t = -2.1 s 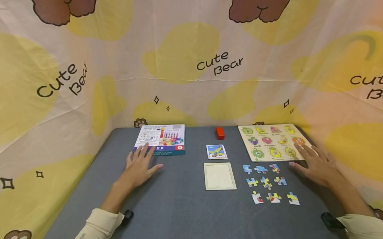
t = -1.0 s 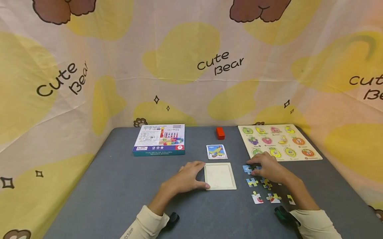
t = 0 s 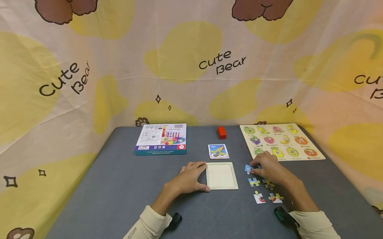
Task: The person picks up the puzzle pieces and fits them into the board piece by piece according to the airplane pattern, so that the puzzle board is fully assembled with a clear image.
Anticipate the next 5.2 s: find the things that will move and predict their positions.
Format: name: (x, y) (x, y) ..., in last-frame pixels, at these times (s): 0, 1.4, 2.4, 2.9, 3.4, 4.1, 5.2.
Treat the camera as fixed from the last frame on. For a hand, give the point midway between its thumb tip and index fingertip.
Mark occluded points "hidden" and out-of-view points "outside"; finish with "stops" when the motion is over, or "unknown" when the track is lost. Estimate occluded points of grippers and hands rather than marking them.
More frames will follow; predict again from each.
blue sky corner puzzle piece: (249, 169) (223, 170) (212, 169) stops
right hand: (247, 171) (223, 171) (211, 169) (212, 168) (212, 168) (227, 169) (262, 170)

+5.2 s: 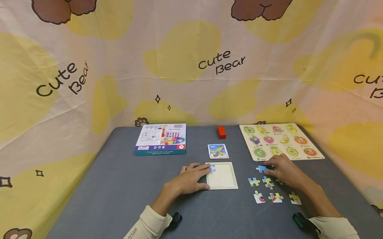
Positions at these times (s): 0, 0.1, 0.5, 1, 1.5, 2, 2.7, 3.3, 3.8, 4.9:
blue sky edge puzzle piece: (262, 169) (261, 169) (262, 169) (255, 168) (239, 166) (225, 167) (217, 168) stops
right hand: (261, 170) (261, 171) (261, 172) (255, 171) (239, 169) (225, 169) (218, 170) (217, 170) (218, 169) (264, 168)

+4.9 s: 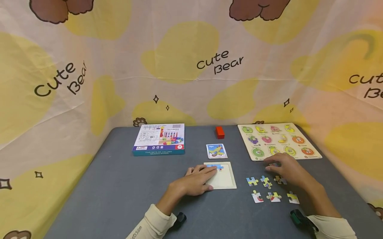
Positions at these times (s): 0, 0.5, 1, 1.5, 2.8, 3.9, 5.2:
blue corner puzzle piece with red airplane tail: (275, 167) (275, 167) (275, 167) (277, 168) (232, 168) (225, 168) (225, 168)
right hand: (262, 167) (274, 168) (274, 169) (275, 172) (231, 171) (224, 169) (234, 171)

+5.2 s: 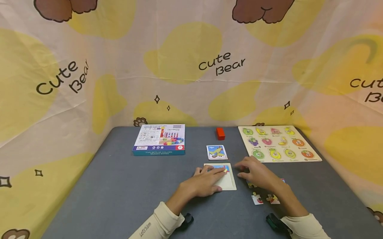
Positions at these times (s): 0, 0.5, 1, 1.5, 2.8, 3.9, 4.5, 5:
blue and yellow edge puzzle piece: (251, 185) (251, 185) (252, 183) (253, 182) (219, 178) (212, 177) stops
left hand: (223, 182) (220, 181) (209, 180) stops
right hand: (234, 172) (248, 184) (250, 186) (250, 186) (218, 179) (211, 177) stops

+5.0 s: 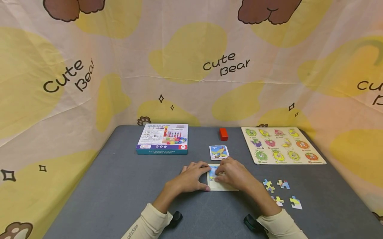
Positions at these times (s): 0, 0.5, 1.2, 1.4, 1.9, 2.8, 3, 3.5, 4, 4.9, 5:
yellow airplane body puzzle piece: (269, 186) (269, 186) (269, 186) (269, 186) (269, 186) (269, 186) (269, 186) (269, 186) (268, 186) (260, 181) (255, 180)
right hand: (213, 178) (213, 177) (213, 177) (213, 176) (214, 175) (242, 175) (252, 178) (266, 187) (268, 189) (259, 186) (255, 184)

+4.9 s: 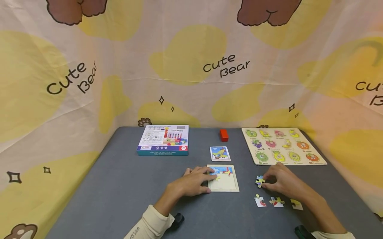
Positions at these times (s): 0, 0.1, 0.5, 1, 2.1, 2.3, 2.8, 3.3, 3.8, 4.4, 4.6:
yellow airplane body puzzle piece: (260, 181) (256, 180) (241, 177) (226, 175) (222, 178) stops
right hand: (260, 186) (255, 185) (241, 180) (227, 178) (222, 179) (221, 179) (220, 179) (220, 179) (221, 177) (226, 177) (235, 178)

